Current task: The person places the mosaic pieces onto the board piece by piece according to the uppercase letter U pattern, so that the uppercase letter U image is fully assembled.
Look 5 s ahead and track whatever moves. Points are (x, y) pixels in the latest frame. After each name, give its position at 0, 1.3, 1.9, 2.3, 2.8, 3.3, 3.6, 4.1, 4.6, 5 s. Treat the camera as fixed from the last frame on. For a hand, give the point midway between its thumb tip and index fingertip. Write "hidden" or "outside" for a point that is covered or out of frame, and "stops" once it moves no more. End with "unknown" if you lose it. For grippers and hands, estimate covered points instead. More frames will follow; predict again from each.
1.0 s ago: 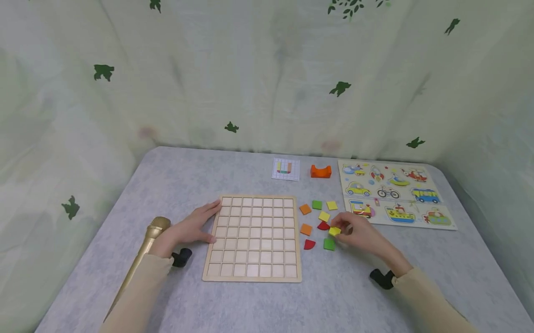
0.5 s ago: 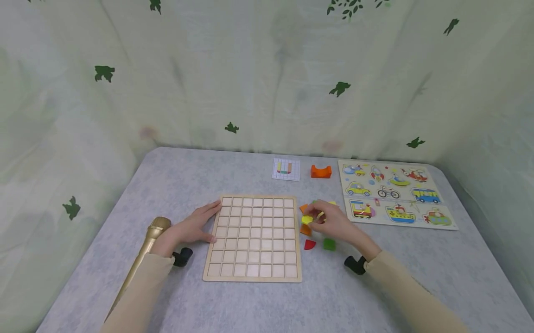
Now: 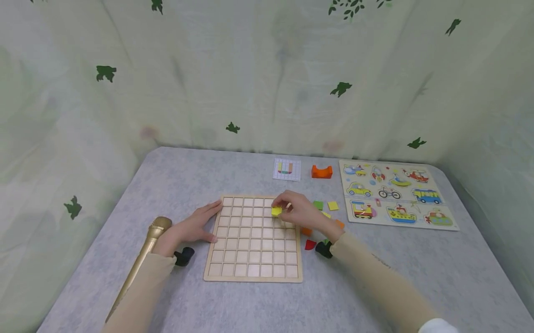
yellow square tile: (276, 212) (238, 211) stops
right hand: (269, 211) (229, 210) (232, 208) (254, 199) (295, 199) (317, 203) (322, 205) (319, 212) (317, 215) (315, 217)

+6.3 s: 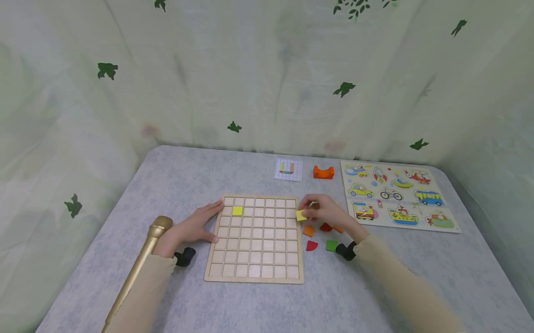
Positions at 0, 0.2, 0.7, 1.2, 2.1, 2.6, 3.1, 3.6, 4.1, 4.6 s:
yellow square tile: (301, 216) (290, 216) (264, 218) (247, 222) (237, 221) stops
right hand: (292, 212) (282, 213) (257, 215) (239, 217) (231, 217) (237, 213) (271, 205) (309, 202) (327, 201) (326, 203)

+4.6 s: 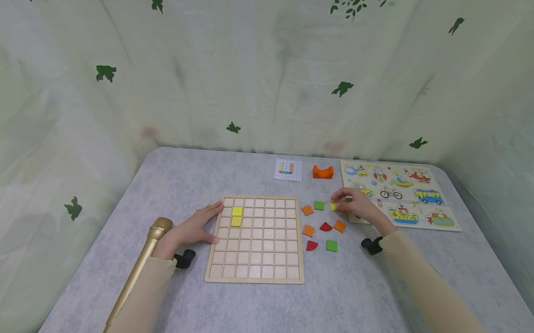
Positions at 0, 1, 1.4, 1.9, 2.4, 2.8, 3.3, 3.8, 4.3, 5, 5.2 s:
yellow square tile: (333, 206) (332, 210) (324, 209) (298, 215) (274, 222) (257, 224) (240, 231) (234, 232) stops
right hand: (326, 203) (323, 207) (314, 205) (292, 210) (267, 216) (250, 220) (234, 226) (229, 229) (230, 227) (271, 211) (285, 207)

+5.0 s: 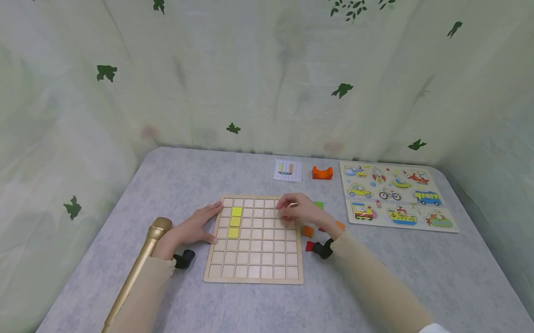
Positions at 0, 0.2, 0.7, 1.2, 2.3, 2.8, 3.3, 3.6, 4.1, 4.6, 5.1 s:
red quarter-circle tile: (322, 229) (322, 229) (322, 229) (322, 229) (325, 228) (322, 227) (311, 227) (298, 228) (272, 232) (247, 238) (233, 243)
right hand: (271, 211) (285, 208) (309, 209) (318, 214) (315, 226) (314, 224) (303, 224) (290, 225) (265, 228) (241, 234) (228, 240)

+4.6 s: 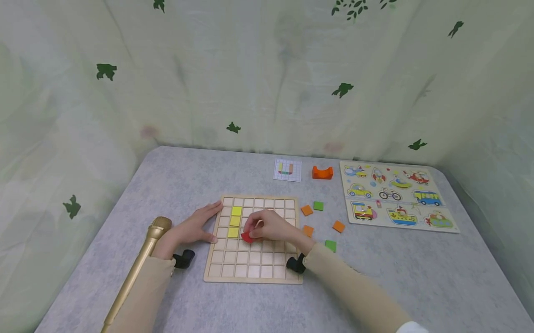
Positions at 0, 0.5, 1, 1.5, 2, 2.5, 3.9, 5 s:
red quarter-circle tile: (247, 238) (233, 243) stops
right hand: (240, 233) (228, 240) (227, 240) (227, 240) (246, 227) (288, 210) (310, 204) (310, 205)

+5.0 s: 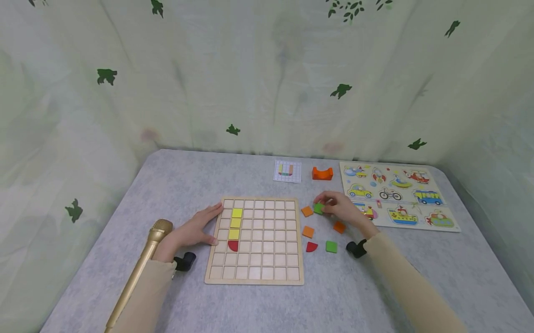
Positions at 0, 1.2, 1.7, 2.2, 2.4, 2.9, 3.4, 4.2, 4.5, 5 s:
green square tile: (319, 208) (272, 233) (251, 244) (246, 245) stops
right hand: (310, 206) (264, 229) (243, 240) (239, 241) (239, 242) (240, 242) (266, 231) (320, 228) (324, 231) (324, 238)

